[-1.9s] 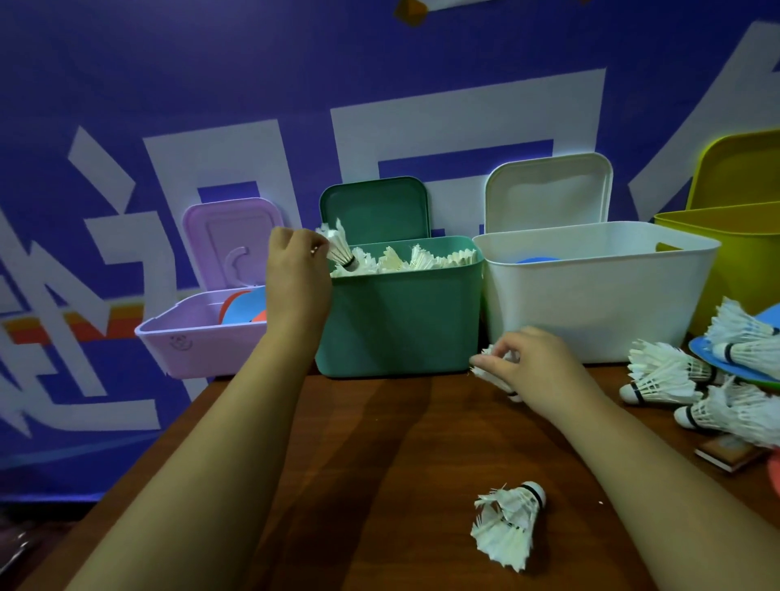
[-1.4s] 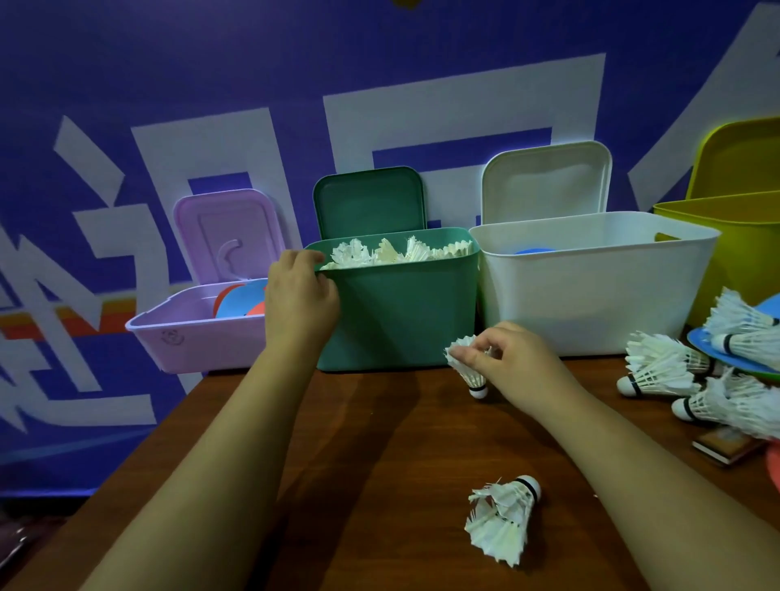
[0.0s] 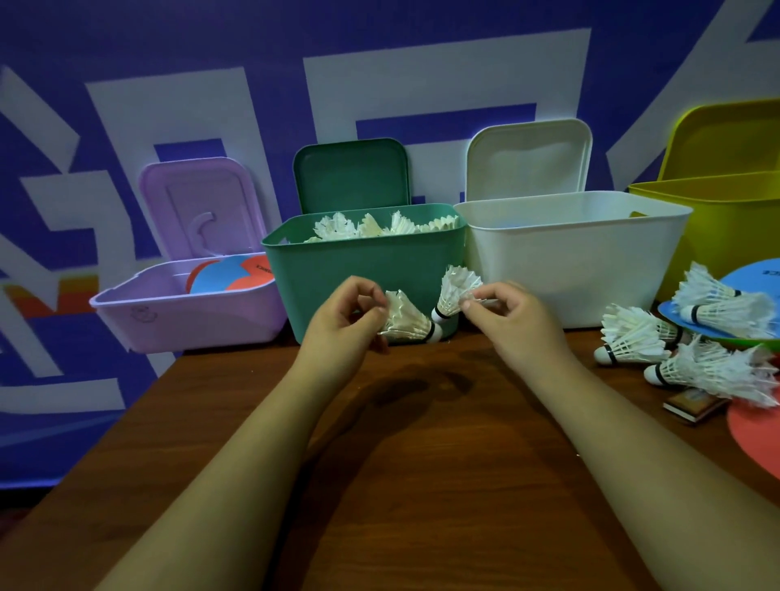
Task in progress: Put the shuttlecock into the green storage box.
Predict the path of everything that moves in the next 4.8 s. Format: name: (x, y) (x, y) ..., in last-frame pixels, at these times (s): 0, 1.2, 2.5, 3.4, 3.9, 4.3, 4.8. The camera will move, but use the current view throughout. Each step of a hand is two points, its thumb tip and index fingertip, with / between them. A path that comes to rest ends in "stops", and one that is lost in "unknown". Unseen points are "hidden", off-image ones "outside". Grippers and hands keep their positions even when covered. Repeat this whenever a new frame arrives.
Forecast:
white shuttlecock: (453, 294) (430, 315) (299, 182) hidden hidden hidden hidden
white shuttlecock: (680, 368) (680, 368) (680, 368) (680, 368) (680, 368) (673, 366) (657, 369)
left hand: (380, 313)/(381, 308) (311, 263)/(303, 239) (330, 317)/(338, 316) (432, 352)/(443, 352) (617, 371)/(592, 331) (629, 376)/(616, 345) (614, 361)/(599, 366)
right hand: (466, 300)/(467, 304) (437, 326)/(439, 330) (302, 175)/(310, 187) (575, 324)/(565, 331) (725, 365)/(705, 349) (702, 375)/(695, 347) (698, 372)/(669, 336)

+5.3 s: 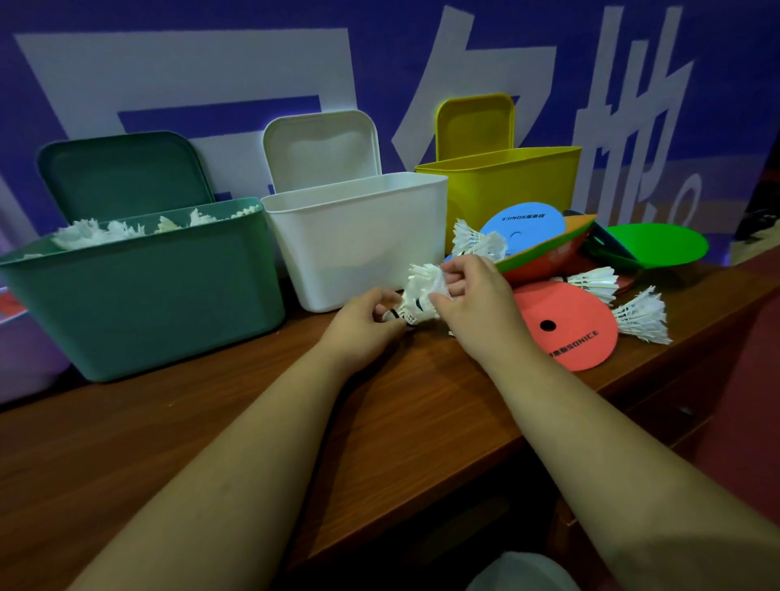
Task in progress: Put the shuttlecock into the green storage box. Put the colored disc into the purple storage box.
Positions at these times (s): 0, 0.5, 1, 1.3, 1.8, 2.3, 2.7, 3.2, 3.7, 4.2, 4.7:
white shuttlecock: (397, 310) (387, 294) (320, 222) (162, 161) hidden hidden hidden hidden hidden hidden hidden
white shuttlecock: (422, 299) (422, 305) (392, 234) (278, 201) (195, 163) (139, 207) hidden hidden hidden hidden hidden
red flat disc: (555, 325) (555, 325) (555, 325) (555, 325) (555, 325) (555, 325) (555, 325) (555, 325) (547, 326) (551, 324) (552, 288)
left hand: (407, 322)/(402, 303) (385, 312)/(371, 303) (328, 253)/(315, 238) (181, 197)/(156, 176) (145, 212)/(114, 182) (71, 225)/(94, 196) (120, 212)/(155, 183) (378, 281)/(393, 276) (556, 356)/(516, 315) (584, 370)/(544, 328) (533, 301)/(527, 297)
right hand: (438, 292)/(444, 266) (452, 295)/(453, 257) (411, 249)/(413, 245) (302, 211)/(304, 206) (225, 173)/(221, 177) (160, 205)/(167, 199) (242, 204)/(237, 212) (458, 249)/(448, 253) (604, 304)/(593, 304) (618, 326)/(607, 325) (639, 321)/(647, 303)

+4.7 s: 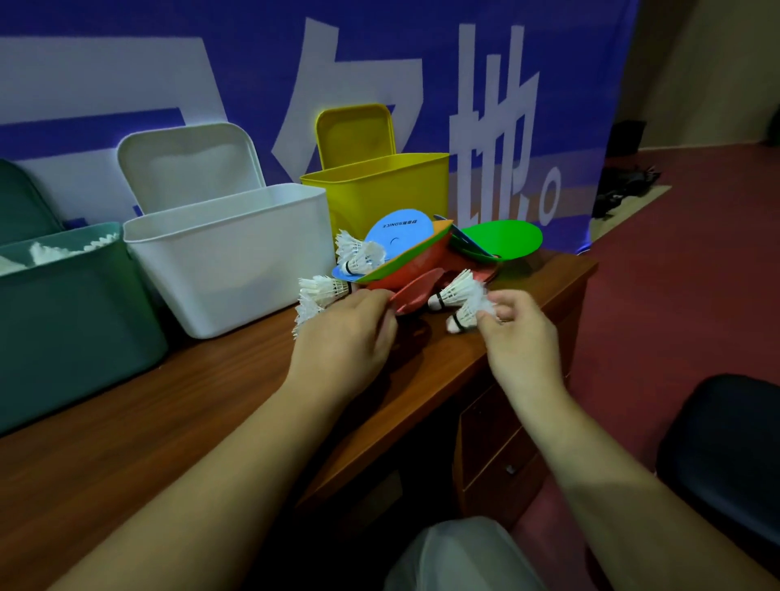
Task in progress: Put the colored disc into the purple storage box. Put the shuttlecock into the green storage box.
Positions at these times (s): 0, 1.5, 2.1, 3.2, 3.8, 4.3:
red flat disc: (416, 292) outside outside outside stops
left hand: (392, 309)/(389, 305) outside outside outside (155, 368)/(180, 360) (313, 318)/(304, 325)
right hand: (484, 312)/(488, 296) outside outside outside (209, 310)/(196, 308) (343, 290)/(331, 287)

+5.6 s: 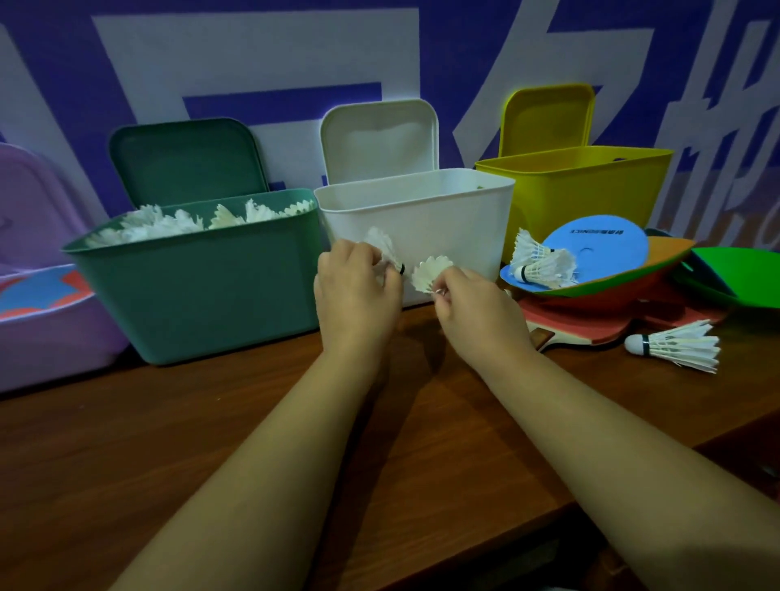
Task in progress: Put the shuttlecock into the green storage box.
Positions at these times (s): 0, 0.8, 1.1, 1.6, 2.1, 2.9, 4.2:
white shuttlecock: (383, 251) (213, 208) (216, 208) (191, 169) hidden hidden hidden
white shuttlecock: (431, 275) (282, 198) (260, 145) (246, 207) (246, 207) hidden hidden
white shuttlecock: (529, 249) (529, 249) (529, 249) (529, 249) (529, 249) (529, 249) (352, 201)
white shuttlecock: (547, 269) (547, 269) (547, 269) (547, 269) (547, 269) (535, 272) (431, 267)
left hand: (388, 266)/(381, 272) (172, 201)/(188, 182) (171, 198)/(193, 202) (188, 174)/(183, 173) (189, 194)/(208, 194) (494, 260)/(499, 257) (338, 187)/(346, 179)
right hand: (439, 291)/(438, 287) (295, 210)/(294, 206) (277, 144)/(276, 144) (278, 196)/(264, 197) (291, 190)/(273, 192) (551, 266)/(561, 241) (442, 268)/(438, 237)

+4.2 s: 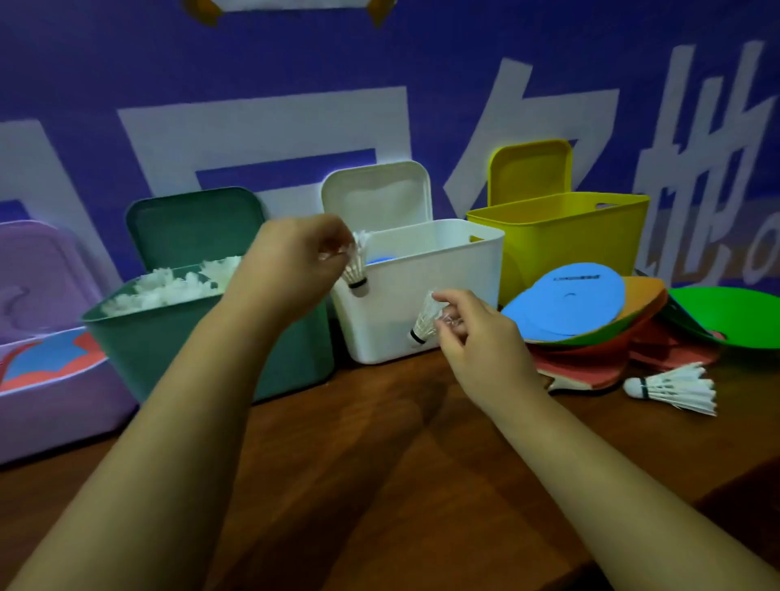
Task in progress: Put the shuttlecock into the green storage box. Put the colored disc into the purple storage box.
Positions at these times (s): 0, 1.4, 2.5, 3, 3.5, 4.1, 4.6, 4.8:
white shuttlecock: (353, 262) (148, 286) (134, 237) hidden hidden hidden hidden hidden
white shuttlecock: (430, 318) (230, 265) (217, 275) hidden hidden hidden hidden hidden
white shuttlecock: (480, 342) (480, 342) (480, 342) (480, 342) (480, 342) (480, 342) (477, 340) (465, 355)
left hand: (341, 254)/(348, 246) (119, 280)/(130, 281) (113, 239)/(113, 233) (141, 249)/(156, 243) (194, 262)/(218, 254) (471, 358)/(480, 343) (470, 367)/(486, 351) (455, 351)/(459, 346)
right hand: (441, 322)/(436, 294) (251, 258)/(242, 259) (234, 273)/(227, 280) (239, 270)/(231, 277) (294, 242)/(282, 246) (507, 344)/(494, 320) (516, 337)/(517, 318) (504, 332)/(496, 314)

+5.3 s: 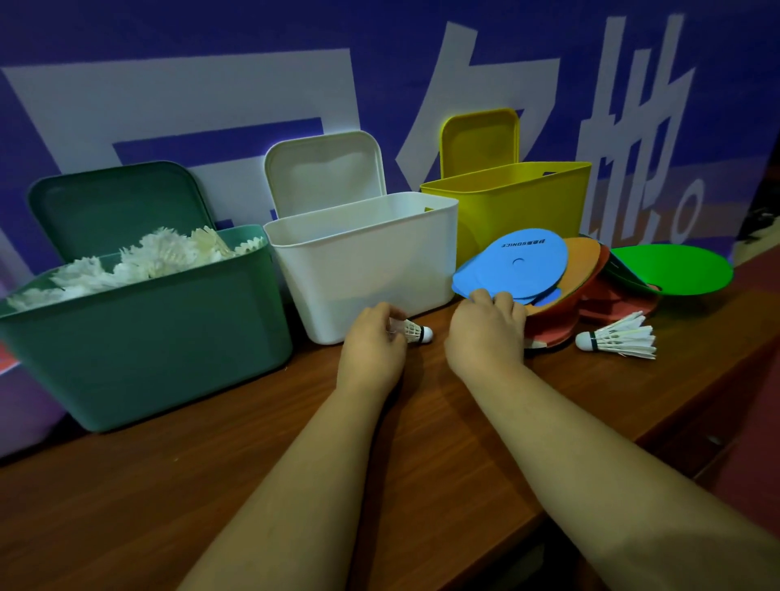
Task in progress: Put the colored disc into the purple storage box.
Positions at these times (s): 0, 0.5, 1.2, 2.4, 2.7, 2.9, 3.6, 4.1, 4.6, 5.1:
white shuttlecock: (411, 331) (413, 322) (413, 322) (413, 322) (413, 322) (413, 322) (413, 322) (413, 322) (413, 322) (388, 340)
blue flat disc: (519, 262) (519, 262) (519, 262) (512, 265) (508, 266) (508, 265) (510, 262) (512, 266) (448, 261) (301, 404)
left hand: (393, 331)/(403, 319) (417, 326)/(408, 307) (470, 307)/(466, 293) (512, 295)/(509, 301) (477, 310)/(501, 305) (482, 314)/(511, 305) (507, 302)/(516, 266) (540, 298)/(524, 260) (429, 232)/(436, 208) (250, 370)/(256, 366)
right hand: (466, 328)/(465, 319) (464, 303)/(454, 286) (516, 328)/(517, 307) (549, 321)/(538, 289) (543, 321)/(530, 301) (541, 320)/(529, 302) (550, 321)/(536, 296) (552, 318)/(543, 293) (537, 319)/(527, 307) (412, 337)/(406, 297)

